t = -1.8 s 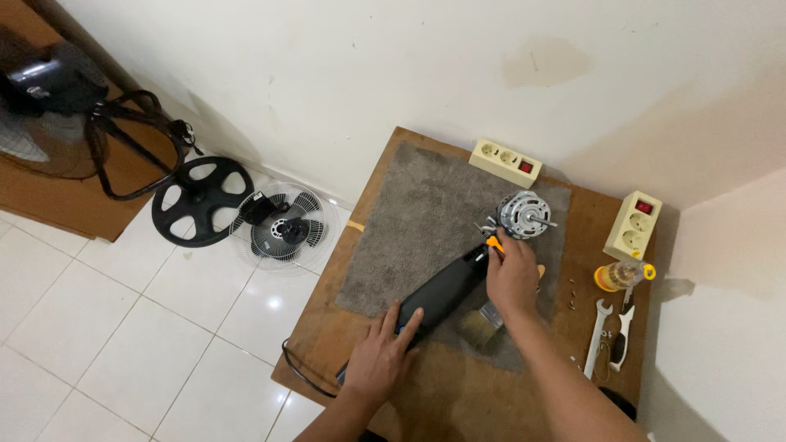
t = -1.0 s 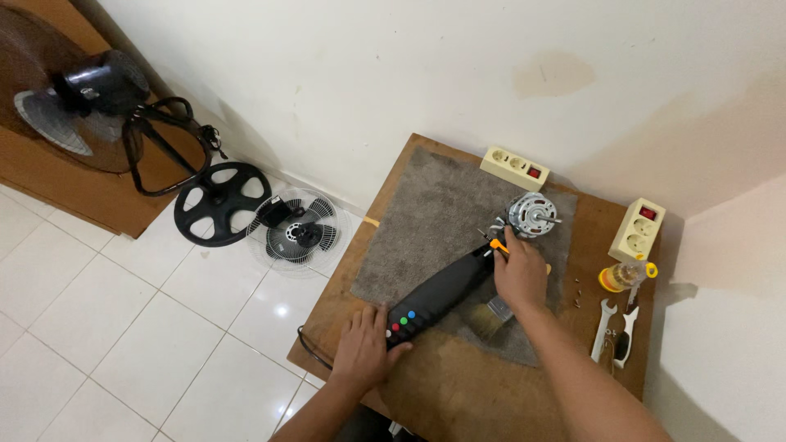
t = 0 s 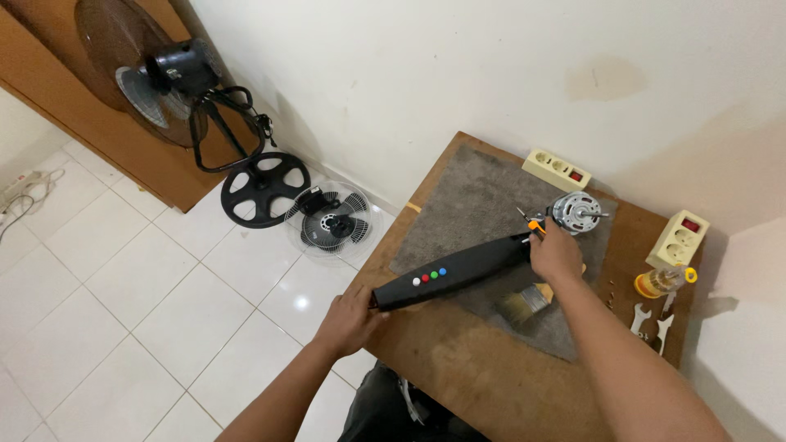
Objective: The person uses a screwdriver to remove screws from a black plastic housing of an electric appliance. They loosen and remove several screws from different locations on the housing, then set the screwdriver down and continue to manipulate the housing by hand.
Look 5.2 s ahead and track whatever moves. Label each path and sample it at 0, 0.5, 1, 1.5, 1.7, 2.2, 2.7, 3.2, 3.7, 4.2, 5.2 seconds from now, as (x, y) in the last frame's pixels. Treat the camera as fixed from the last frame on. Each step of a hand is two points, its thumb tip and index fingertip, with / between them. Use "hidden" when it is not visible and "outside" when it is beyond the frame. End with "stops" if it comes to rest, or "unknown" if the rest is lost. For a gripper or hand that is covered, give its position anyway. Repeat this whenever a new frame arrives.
black plastic fan housing with motor: (473, 264) (475, 252) (490, 265) (506, 270) (502, 268) (494, 269) (488, 266) (495, 259) (511, 269) (522, 268) (531, 282)
orange-handled screwdriver: (536, 227) (542, 208) (563, 228) (586, 236) (583, 232) (634, 313) (586, 317) (595, 323) (512, 317) (480, 300) (454, 295)
left hand: (385, 317)/(373, 300) (382, 263)/(375, 271) (390, 248)/(386, 279) (412, 248)/(410, 281) (410, 250)/(407, 285) (397, 249)/(395, 289) (393, 253)/(382, 255) (405, 262)/(407, 237) (417, 283)/(416, 260) (418, 286)/(425, 258) (428, 299)/(439, 273)
right hand: (528, 229)/(548, 208) (538, 214)/(552, 216) (564, 238)/(572, 240) (577, 239)/(591, 246) (570, 234)/(588, 240) (617, 295)/(618, 320) (576, 309)/(591, 306) (576, 317)/(590, 322) (503, 316)/(515, 319) (462, 293)/(468, 297) (443, 292)/(458, 294)

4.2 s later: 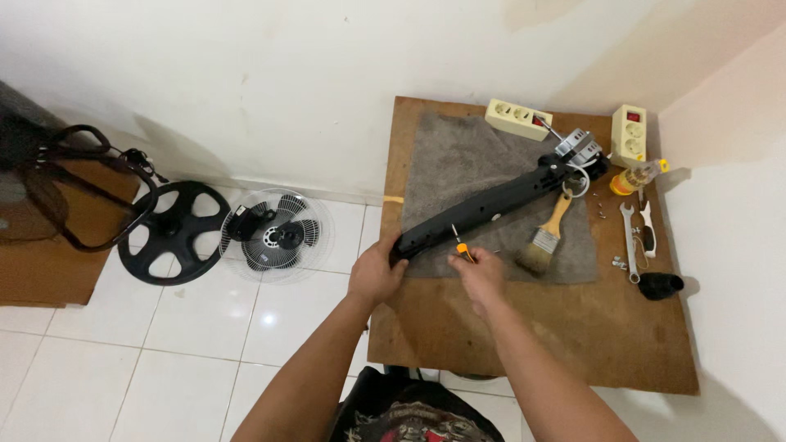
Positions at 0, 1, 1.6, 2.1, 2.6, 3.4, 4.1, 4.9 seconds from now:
black plastic fan housing with motor: (489, 205) (502, 214) (507, 216) (496, 204) (489, 201) stops
orange-handled screwdriver: (463, 249) (440, 256) (449, 252) (432, 239) (434, 230) (431, 252) stops
left hand: (403, 263)/(396, 233) (417, 270)/(415, 241) (421, 276)/(419, 245) (408, 266)/(400, 233) (403, 257)/(395, 235) (406, 253)/(401, 224) (409, 246)/(401, 224) (408, 244)/(399, 228)
right hand: (446, 251)/(451, 251) (429, 258)/(442, 253) (437, 255)/(449, 251) (417, 246)/(433, 240) (422, 239)/(438, 223) (433, 261)/(427, 244) (433, 265)/(423, 247) (431, 266)/(420, 249)

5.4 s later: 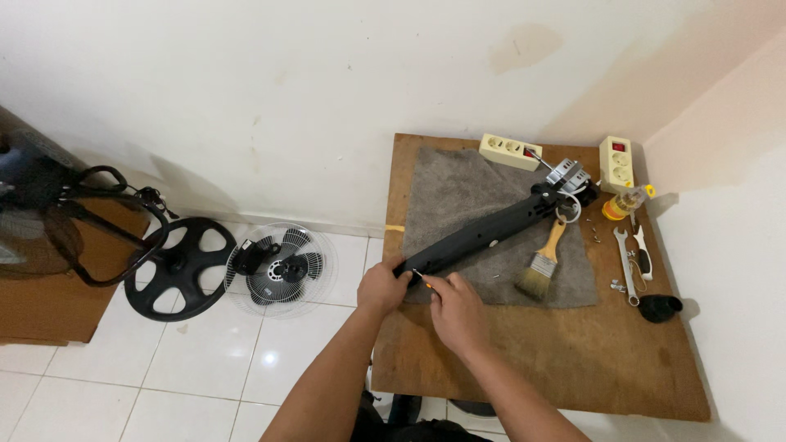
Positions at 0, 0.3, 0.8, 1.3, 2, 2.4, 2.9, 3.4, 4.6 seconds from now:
orange-handled screwdriver: (427, 284) (428, 283) (429, 287) (429, 287) (431, 286) (431, 287) (441, 290) (453, 293) (459, 279)
left hand: (410, 275)/(401, 259) (411, 274)/(402, 259) (411, 270)/(403, 260) (411, 273)/(401, 259) (410, 276)/(402, 261) (411, 275)/(402, 260) (408, 276)/(398, 253) (419, 277)/(413, 267) (416, 267)/(418, 260)
right hand: (434, 296)/(426, 277) (433, 297)/(425, 278) (433, 298)/(425, 280) (434, 299)/(425, 281) (436, 300)/(426, 282) (436, 300)/(426, 283) (441, 298)/(433, 278) (452, 300)/(447, 284) (463, 288)/(454, 271)

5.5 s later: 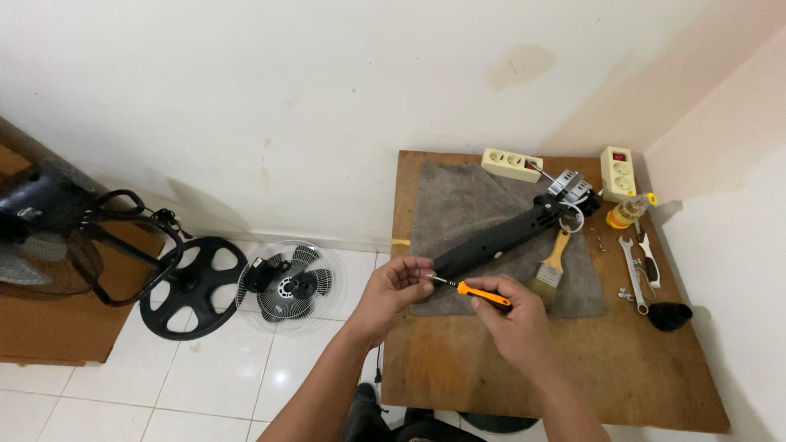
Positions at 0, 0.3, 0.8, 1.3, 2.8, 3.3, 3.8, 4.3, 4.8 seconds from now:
black plastic fan housing with motor: (494, 242) (494, 242) (494, 242) (490, 243) (492, 251) (500, 242) (487, 220) (478, 225) (474, 227)
orange-handled screwdriver: (474, 291) (474, 295) (483, 292) (494, 312) hidden hidden hidden hidden (498, 320)
small metal screw: (430, 276) (434, 283) (432, 283) (435, 308) hidden hidden hidden hidden (488, 252)
left hand: (429, 286)/(431, 266) (430, 288)/(433, 277) (432, 293)/(433, 277) (404, 320)/(396, 288) (430, 294)/(418, 291) (435, 280)/(427, 277) (423, 269)/(424, 275) (418, 279)/(423, 284) (418, 295)/(409, 303)
right hand: (473, 299)/(468, 284) (473, 306)/(469, 292) (483, 305)/(481, 290) (492, 322)/(498, 307) (508, 285)/(504, 283) (515, 258)/(515, 252) (503, 241)/(504, 238) (493, 244)/(493, 239) (483, 250)/(485, 243)

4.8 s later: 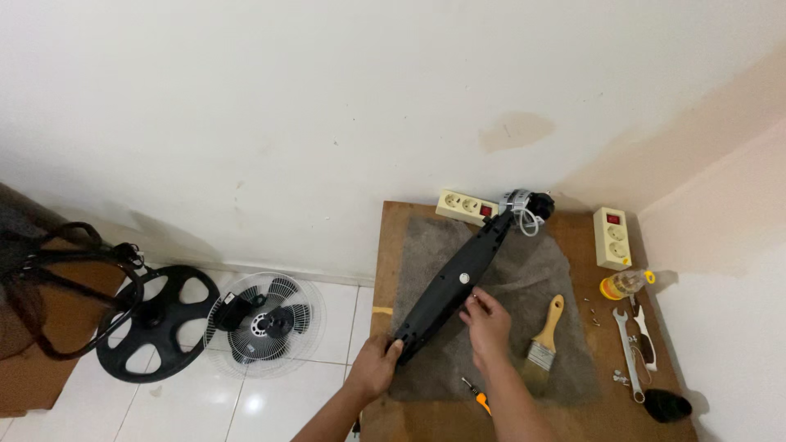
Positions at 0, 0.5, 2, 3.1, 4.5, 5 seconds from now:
black plastic fan housing with motor: (461, 273) (461, 276) (469, 266) (467, 267) (469, 261) (471, 259)
orange-handled screwdriver: (481, 399) (481, 399) (481, 399) (481, 399) (403, 317) hidden
small metal screw: (474, 296) (463, 308) (406, 316) hidden hidden hidden
left hand: (401, 340)/(391, 346) (412, 355)/(390, 325) (423, 351)/(403, 319) (420, 352)/(400, 322) (420, 345)/(402, 317) (426, 343)/(405, 318)
right hand: (470, 294)/(471, 284) (464, 309)/(464, 298) (410, 313)/(409, 308) (460, 320)/(467, 313) (415, 311)/(411, 306) (427, 323)/(416, 316)

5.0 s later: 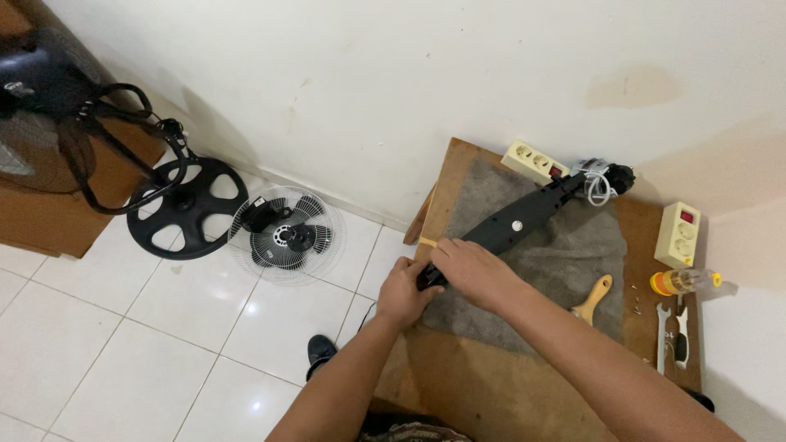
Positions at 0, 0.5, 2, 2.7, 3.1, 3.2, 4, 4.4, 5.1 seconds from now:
right hand: (451, 273)/(443, 263) (432, 266)/(442, 248) (440, 262)/(451, 245) (431, 257)/(438, 238) (436, 255)/(451, 244) (436, 255)/(452, 244) (433, 255)/(438, 237) (430, 251)/(447, 247) (428, 251)/(439, 241)

